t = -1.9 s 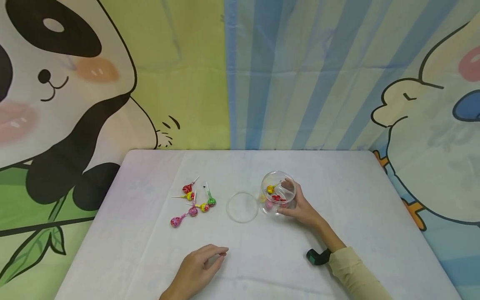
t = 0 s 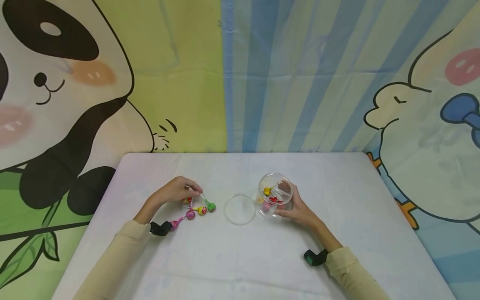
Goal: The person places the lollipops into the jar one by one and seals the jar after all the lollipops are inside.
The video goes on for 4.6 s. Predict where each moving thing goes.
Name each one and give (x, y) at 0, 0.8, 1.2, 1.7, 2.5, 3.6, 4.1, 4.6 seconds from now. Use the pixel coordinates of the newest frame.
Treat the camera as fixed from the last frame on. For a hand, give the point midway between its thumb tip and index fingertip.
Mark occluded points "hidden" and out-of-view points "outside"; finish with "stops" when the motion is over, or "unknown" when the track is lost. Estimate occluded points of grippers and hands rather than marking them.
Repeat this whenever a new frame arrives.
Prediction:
green lollipop: (211, 207) (231, 183) (259, 184) (272, 195) (274, 196) (275, 192) stops
left hand: (198, 195) (212, 176) (250, 175) (271, 187) (273, 190) (199, 241) (167, 212) (167, 201)

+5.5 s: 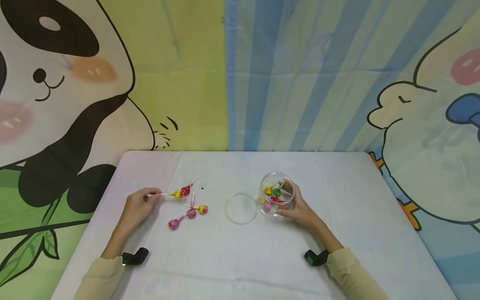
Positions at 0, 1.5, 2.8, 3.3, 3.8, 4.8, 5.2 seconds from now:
yellow and red lollipop: (178, 194) (274, 195) (274, 212) stops
left hand: (158, 195) (270, 187) (230, 219) (197, 245) (199, 231) (192, 196) (185, 205)

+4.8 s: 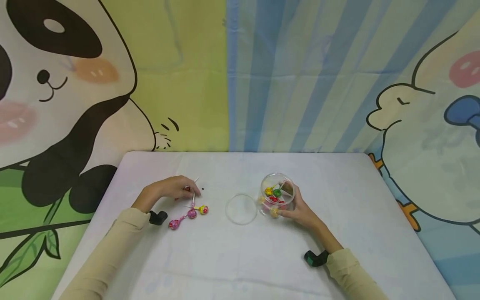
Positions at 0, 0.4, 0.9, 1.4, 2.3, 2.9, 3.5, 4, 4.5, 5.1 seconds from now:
pink lollipop: (192, 213) (197, 217) (189, 217) (209, 200) (274, 188) (277, 199) stops
left hand: (193, 197) (185, 205) (173, 212) (194, 191) (275, 181) (280, 193) (276, 196) (237, 232) (213, 259) (176, 208)

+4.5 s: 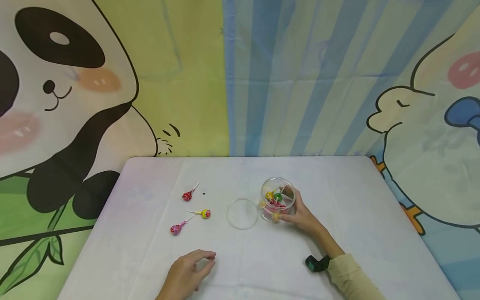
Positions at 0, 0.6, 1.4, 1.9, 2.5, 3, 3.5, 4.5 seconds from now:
yellow and red lollipop: (205, 213) (205, 213) (205, 214) (199, 213) (245, 192) (274, 197) (278, 202) (282, 201)
left hand: (213, 263) (177, 212) (188, 215) (186, 204) (227, 187) (266, 192) (274, 196) (217, 238)

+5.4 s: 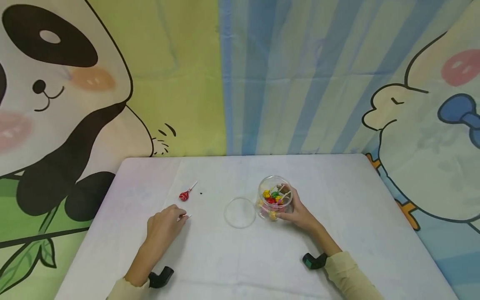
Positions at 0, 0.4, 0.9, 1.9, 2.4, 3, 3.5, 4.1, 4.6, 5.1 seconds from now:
pink lollipop: (176, 228) (177, 227) (189, 223) (229, 200) (268, 189) (274, 199) stops
left hand: (183, 219) (185, 221) (184, 217) (211, 207) (260, 186) (276, 193) (275, 192) (254, 210) (237, 257) (226, 250)

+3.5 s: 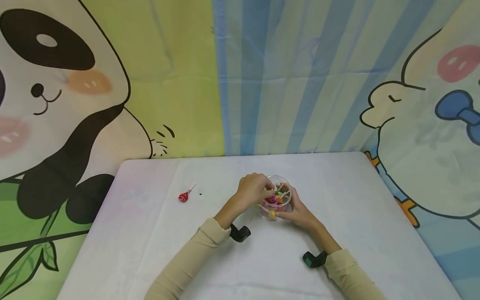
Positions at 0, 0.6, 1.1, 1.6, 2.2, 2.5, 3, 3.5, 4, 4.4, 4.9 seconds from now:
red lollipop: (184, 197) (184, 197) (184, 197) (184, 197) (184, 197) (184, 197) (192, 199) (194, 204) (253, 185) (269, 199) (270, 200)
left hand: (274, 192) (252, 210) (236, 257) (225, 250) (191, 185) (192, 186) (190, 186) (179, 205) (233, 184) (265, 192) (269, 195)

